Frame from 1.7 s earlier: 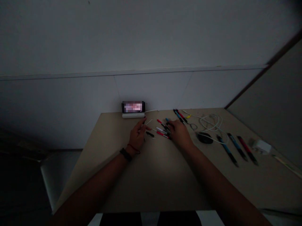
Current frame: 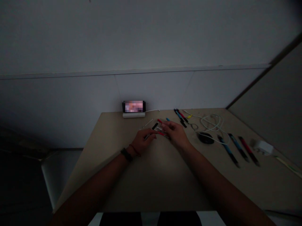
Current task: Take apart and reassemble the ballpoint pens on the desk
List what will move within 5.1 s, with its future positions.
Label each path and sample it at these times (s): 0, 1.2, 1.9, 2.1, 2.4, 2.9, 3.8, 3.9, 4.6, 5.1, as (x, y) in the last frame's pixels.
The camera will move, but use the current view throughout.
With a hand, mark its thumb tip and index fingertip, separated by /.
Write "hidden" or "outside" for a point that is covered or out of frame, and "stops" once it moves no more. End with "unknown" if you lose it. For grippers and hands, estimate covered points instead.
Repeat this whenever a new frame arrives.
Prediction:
left hand: (155, 135)/(159, 134) (156, 140)/(161, 140) (154, 141)/(162, 143) (154, 140)/(161, 143) (153, 141)/(161, 144) (153, 140)/(160, 143) stops
right hand: (161, 125)/(161, 127) (161, 124)/(162, 128) (160, 125)/(166, 136) (160, 125)/(165, 137) (160, 125)/(165, 133) (162, 124)/(161, 127) (161, 125)/(159, 127) (160, 125)/(160, 129) (160, 125)/(165, 133) (159, 126)/(162, 132)

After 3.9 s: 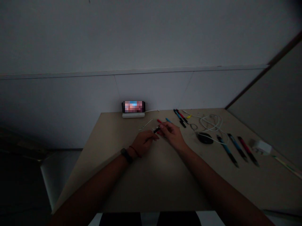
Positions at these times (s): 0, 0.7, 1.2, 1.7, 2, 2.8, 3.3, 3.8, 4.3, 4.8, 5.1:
right hand: (160, 125)/(159, 129) (160, 125)/(164, 133) (159, 126)/(161, 132) (160, 126)/(165, 134) (160, 125)/(166, 135) (160, 127)/(163, 135) stops

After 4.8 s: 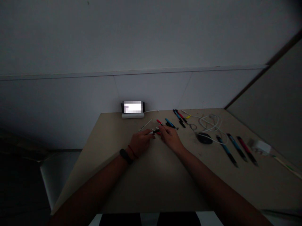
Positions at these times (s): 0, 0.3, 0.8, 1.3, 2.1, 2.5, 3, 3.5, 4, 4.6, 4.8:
white ballpoint pen with black grip: (152, 132) (152, 132) (157, 131) (163, 133) stops
left hand: (149, 138)/(154, 139) (148, 138)/(154, 139) (152, 137)/(159, 135) (157, 145)/(163, 140) (156, 146)/(165, 141) (158, 147)/(164, 143) (158, 147)/(164, 144) stops
right hand: (159, 126)/(161, 136) (159, 126)/(162, 136) (168, 120)/(167, 131) (173, 118)/(170, 127) (171, 118)/(170, 127) (170, 119)/(168, 127) (168, 119)/(168, 128) (166, 120)/(166, 128) (166, 121)/(164, 128) stops

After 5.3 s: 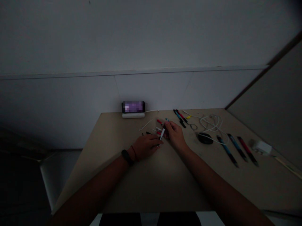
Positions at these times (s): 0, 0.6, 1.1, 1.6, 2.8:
white ballpoint pen with black grip: (162, 134) (162, 133) (159, 127) (189, 114) (177, 112)
black pen top cap: (165, 126) (164, 125) (159, 119) (182, 121) (185, 116)
left hand: (158, 147)/(163, 145) (158, 146)/(162, 143) (157, 144)/(160, 140) (157, 142)/(159, 142) (154, 138)/(156, 139)
right hand: (165, 121)/(163, 129) (163, 122)/(163, 131) (156, 129)/(159, 135) (187, 115)/(182, 115) (177, 113)/(178, 112)

